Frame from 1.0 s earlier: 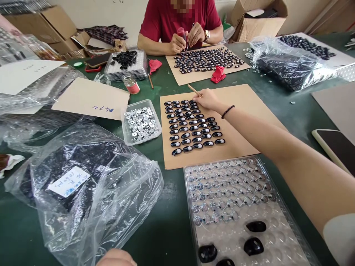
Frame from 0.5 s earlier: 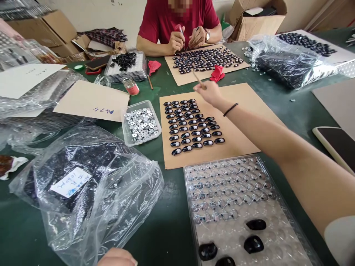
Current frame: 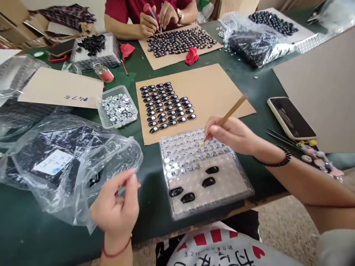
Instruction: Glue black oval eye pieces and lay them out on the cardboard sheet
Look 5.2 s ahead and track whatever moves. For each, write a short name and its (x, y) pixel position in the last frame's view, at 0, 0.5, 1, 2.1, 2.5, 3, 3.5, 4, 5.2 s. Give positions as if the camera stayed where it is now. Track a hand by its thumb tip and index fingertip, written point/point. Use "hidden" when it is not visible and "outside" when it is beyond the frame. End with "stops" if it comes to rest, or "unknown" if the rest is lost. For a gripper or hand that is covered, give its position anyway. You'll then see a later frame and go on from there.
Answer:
wooden stick with yellow tip: (225, 119) (224, 153) (232, 162) (262, 176) (280, 181) (292, 173) (247, 182) (244, 185) (213, 148)
black oval eye piece: (212, 170) (212, 170) (212, 170) (195, 170) (198, 173) (197, 170) (196, 167) (197, 168) (199, 171)
left hand: (134, 180)/(130, 171) (195, 155)/(193, 149) (200, 161)/(196, 170) (208, 170)/(204, 174) (214, 178)/(211, 167) (185, 155)/(184, 154) (205, 172)/(203, 161) (204, 172)/(204, 161) (211, 176)/(208, 162)
right hand: (210, 130)/(208, 138) (209, 165)/(207, 165) (213, 169)/(215, 169) (235, 179)/(231, 182) (247, 182)/(237, 184) (261, 172)/(245, 175) (223, 182)/(220, 183) (218, 182)/(219, 185) (207, 167)/(204, 161)

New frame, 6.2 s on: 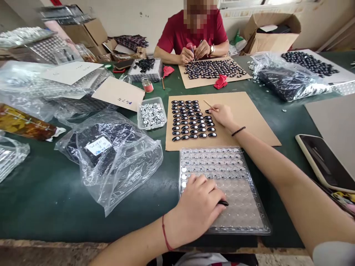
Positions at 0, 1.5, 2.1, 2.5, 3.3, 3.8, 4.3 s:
wooden stick with yellow tip: (210, 106) (239, 175) (242, 187) (243, 187) (267, 179) (268, 178) (302, 177)
black oval eye piece: (209, 112) (214, 117) stops
black oval eye piece: (223, 202) (202, 178) (202, 177) (202, 179) (202, 180) (205, 178) hidden
left hand: (226, 208)/(223, 203) (215, 178)/(213, 169) (215, 177)/(210, 180) (211, 177)/(207, 180) (219, 179)/(218, 168) (220, 180)/(217, 172) (223, 201)/(225, 202)
right hand: (211, 109)/(210, 111) (226, 177)/(219, 177) (228, 187)/(222, 187) (228, 186)/(221, 186) (249, 179)/(234, 178) (254, 174)/(239, 178) (286, 173)/(267, 178)

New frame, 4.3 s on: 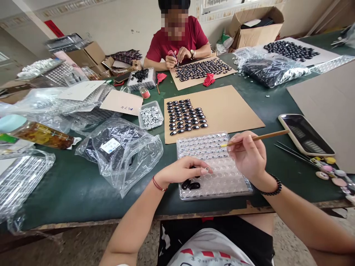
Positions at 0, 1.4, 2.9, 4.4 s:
wooden stick with yellow tip: (255, 138) (233, 162) (230, 138) (209, 150)
left hand: (208, 169)/(212, 171) (210, 161)/(209, 155) (215, 166)/(212, 164) (209, 163)/(205, 154)
right hand: (247, 138)/(234, 145) (217, 161)/(212, 164) (226, 137)/(230, 154) (209, 158)/(204, 156)

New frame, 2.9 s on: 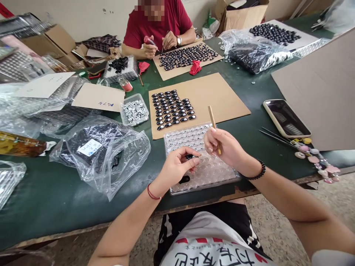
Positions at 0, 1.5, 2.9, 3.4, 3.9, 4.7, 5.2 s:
wooden stick with yellow tip: (215, 129) (196, 143) (183, 94) (192, 76) (190, 125) (195, 147) (199, 146)
black oval eye piece: (190, 157) (193, 149) (183, 96) stops
black oval eye piece: (185, 179) (185, 179) hidden hidden (148, 138) (162, 141) (178, 154)
black oval eye piece: hidden hidden hidden hidden (150, 153) (162, 159) hidden
left hand: (201, 158)/(199, 157) (195, 156)/(191, 147) (189, 173)/(191, 176) (187, 179)/(192, 173) (150, 132)/(152, 131) (163, 134)/(167, 135) (187, 150)/(190, 150)
right hand: (211, 128)/(216, 145) (195, 151)/(191, 149) (184, 95)/(184, 97) (190, 80)/(189, 86) (186, 131)/(187, 144) (184, 156)/(184, 158) (189, 150)/(191, 152)

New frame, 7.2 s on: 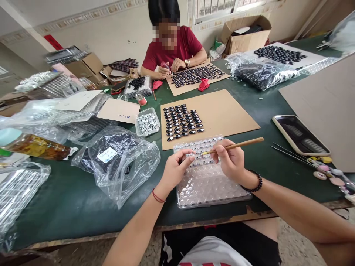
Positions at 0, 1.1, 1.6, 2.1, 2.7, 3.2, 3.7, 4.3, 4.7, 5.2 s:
wooden stick with yellow tip: (234, 146) (221, 154) (218, 160) (216, 170) (220, 153) (202, 147) (200, 150) (208, 100) (193, 101) (190, 105)
black oval eye piece: (185, 157) (193, 162) (192, 161) (190, 160) (191, 161) (193, 160) (193, 161) (199, 110) (191, 108) (192, 107)
black oval eye piece: hidden hidden hidden hidden hidden hidden hidden (165, 156) (167, 149) (162, 145)
left hand: (196, 157)/(196, 155) (202, 166)/(199, 161) (200, 164)/(199, 158) (198, 162)/(199, 158) (198, 162)/(198, 158) (200, 162)/(199, 156) (198, 165)/(200, 156) (163, 150)/(160, 147) (167, 149)/(165, 141) (160, 147)/(161, 141)
right hand: (217, 149)/(213, 154) (205, 157)/(206, 161) (203, 161)/(203, 165) (200, 166)/(199, 168) (206, 155)/(204, 163) (199, 155)/(197, 155) (199, 160)/(194, 154) (201, 110)/(202, 109) (194, 105)/(193, 106) (192, 107)/(192, 108)

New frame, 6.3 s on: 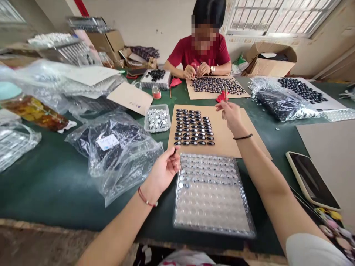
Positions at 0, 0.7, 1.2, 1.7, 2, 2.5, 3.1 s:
wooden stick with yellow tip: (226, 98) (198, 181) (243, 169) (246, 180) (249, 185) (252, 192) (268, 186)
black oval eye piece: (174, 151) (178, 160) (186, 168) (195, 177) (196, 176) (195, 177) hidden
left hand: (175, 150)/(179, 148) (179, 154)/(181, 155) (195, 164)/(194, 167) (210, 181)/(209, 173) (211, 182)/(209, 175) (210, 182)/(209, 176) (186, 155)/(187, 156)
right hand: (223, 101)/(216, 108) (188, 189)/(191, 194) (235, 167)/(225, 169) (234, 180)/(223, 181) (236, 184)/(224, 182) (237, 191)/(226, 188) (256, 181)/(242, 180)

